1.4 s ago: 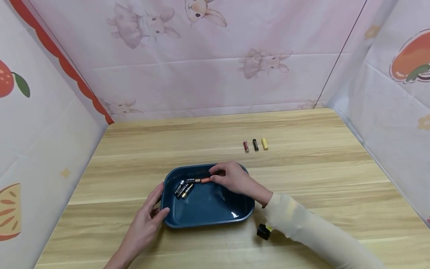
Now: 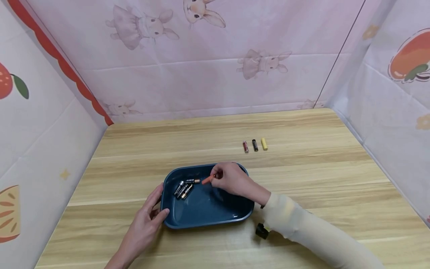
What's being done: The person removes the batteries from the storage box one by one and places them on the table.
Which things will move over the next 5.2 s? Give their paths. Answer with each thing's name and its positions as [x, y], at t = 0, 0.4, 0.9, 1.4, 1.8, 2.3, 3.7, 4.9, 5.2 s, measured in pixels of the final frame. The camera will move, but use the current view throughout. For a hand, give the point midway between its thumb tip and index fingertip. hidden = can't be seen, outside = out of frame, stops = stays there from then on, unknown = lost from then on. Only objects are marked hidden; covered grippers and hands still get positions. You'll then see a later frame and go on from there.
orange battery: [208, 179] [215, 170] [238, 143] [264, 123] [282, 118] [279, 133] [271, 141] stops
right hand: [209, 181] [211, 168] [233, 142] [258, 126] [274, 120] [274, 135] [267, 146] stops

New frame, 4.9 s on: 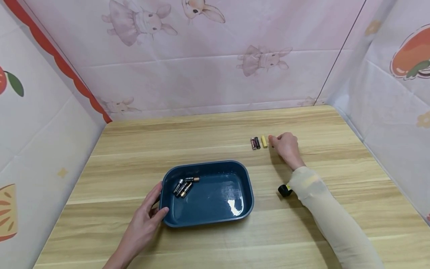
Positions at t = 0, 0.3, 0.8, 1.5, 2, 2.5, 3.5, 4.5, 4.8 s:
black and gold battery: [186, 189] [186, 189] [186, 189] [186, 189] [186, 189] [186, 189] [186, 191] [188, 200] [188, 198]
right hand: [268, 143] [269, 143] [270, 142] [254, 126] [213, 153] [190, 178] [187, 186] [188, 200] [189, 201]

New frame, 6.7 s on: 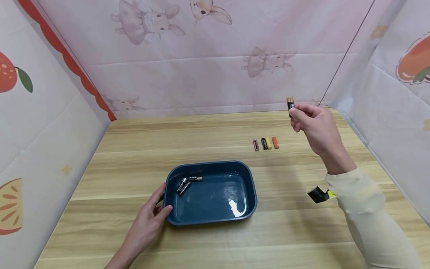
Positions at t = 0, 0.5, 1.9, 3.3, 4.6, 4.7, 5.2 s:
black and gold battery: [291, 106] [292, 121] [283, 141] stops
right hand: [284, 111] [286, 124] [279, 145] [281, 142] [279, 128] [272, 126] [222, 147]

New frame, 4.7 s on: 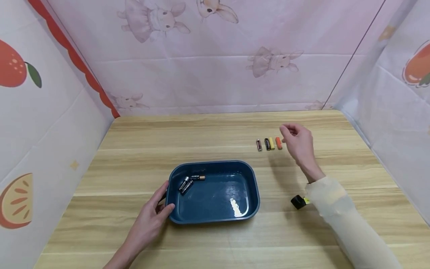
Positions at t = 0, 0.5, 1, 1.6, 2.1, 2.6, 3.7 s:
black and copper battery: [198, 178] [198, 178] [198, 178] [197, 177] [198, 181] [200, 186] [221, 161]
right hand: [277, 127] [227, 147] [199, 173] [196, 177] [198, 183] [202, 188] [218, 157]

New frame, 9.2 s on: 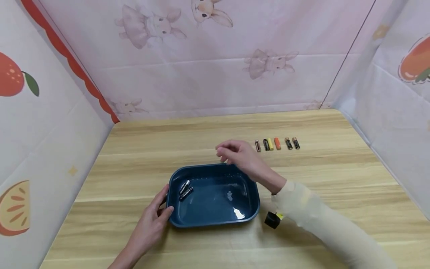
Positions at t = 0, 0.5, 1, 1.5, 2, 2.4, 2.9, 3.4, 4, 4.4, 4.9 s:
black battery: [186, 194] [186, 194] [187, 194] [186, 196] [185, 195] [188, 183] [206, 159] [241, 132] [293, 114] [308, 125] [312, 137]
right hand: [214, 150] [191, 184] [187, 189] [187, 194] [187, 194] [188, 183] [205, 158] [237, 129] [286, 110] [303, 124] [306, 136]

